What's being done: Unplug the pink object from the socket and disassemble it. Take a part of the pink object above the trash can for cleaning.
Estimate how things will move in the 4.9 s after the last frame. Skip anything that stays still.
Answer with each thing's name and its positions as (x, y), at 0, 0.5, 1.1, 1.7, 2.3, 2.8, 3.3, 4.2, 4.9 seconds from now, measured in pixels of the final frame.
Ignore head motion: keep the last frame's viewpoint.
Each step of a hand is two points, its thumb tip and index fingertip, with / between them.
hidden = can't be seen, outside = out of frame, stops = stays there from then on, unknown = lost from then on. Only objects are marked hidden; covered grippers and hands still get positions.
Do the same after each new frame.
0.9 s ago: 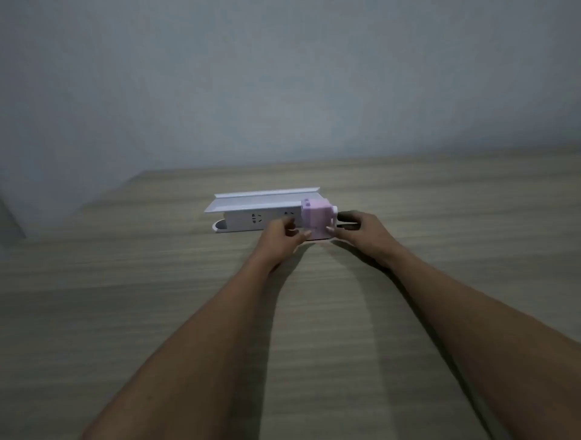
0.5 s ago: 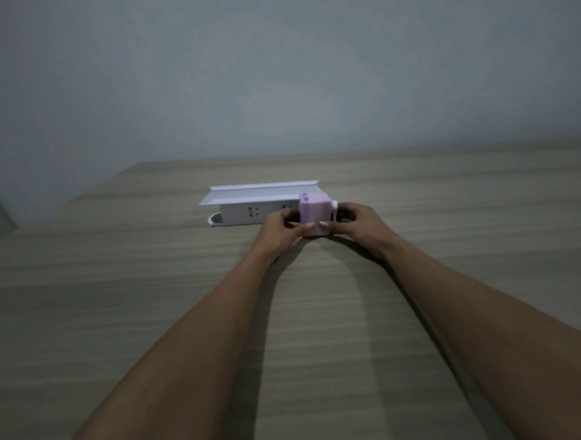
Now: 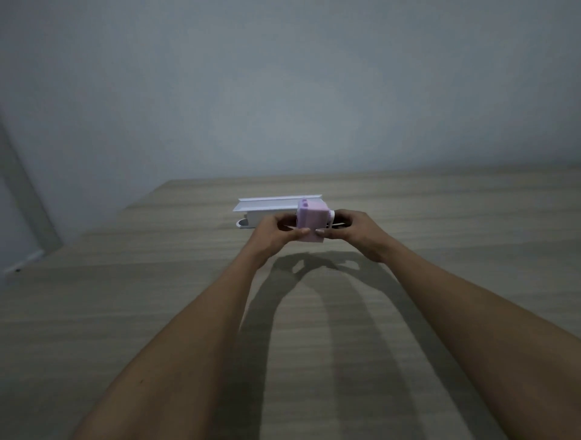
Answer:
pink pencil sharpener body: (313, 219) (303, 271) (309, 295) stops
translucent pink shavings drawer: hidden hidden hidden (256, 319) (342, 281) outside outside outside outside
left hand: (306, 234)/(302, 220) (295, 297)/(290, 272) (300, 325)/(296, 299) (247, 331)/(242, 304) (334, 297)/(330, 270) outside outside outside outside
right hand: (321, 236)/(320, 223) (317, 295)/(314, 270) (321, 318)/(319, 293) (323, 319)/(328, 280) (367, 305)/(360, 265) outside outside outside outside

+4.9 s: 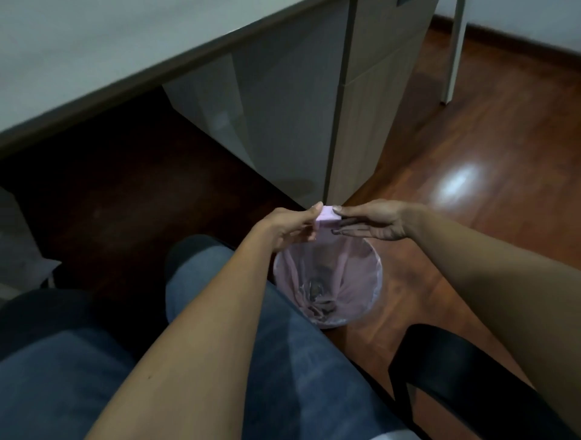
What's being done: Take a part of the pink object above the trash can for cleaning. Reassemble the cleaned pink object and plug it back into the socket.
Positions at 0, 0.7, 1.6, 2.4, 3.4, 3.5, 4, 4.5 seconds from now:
translucent pink shavings drawer: (328, 215) (335, 120) outside outside outside outside outside hidden
left hand: (323, 207)/(319, 222) (328, 143)/(320, 114) outside outside outside outside outside outside
right hand: (334, 211)/(331, 218) (355, 142)/(345, 108) outside outside outside outside outside outside

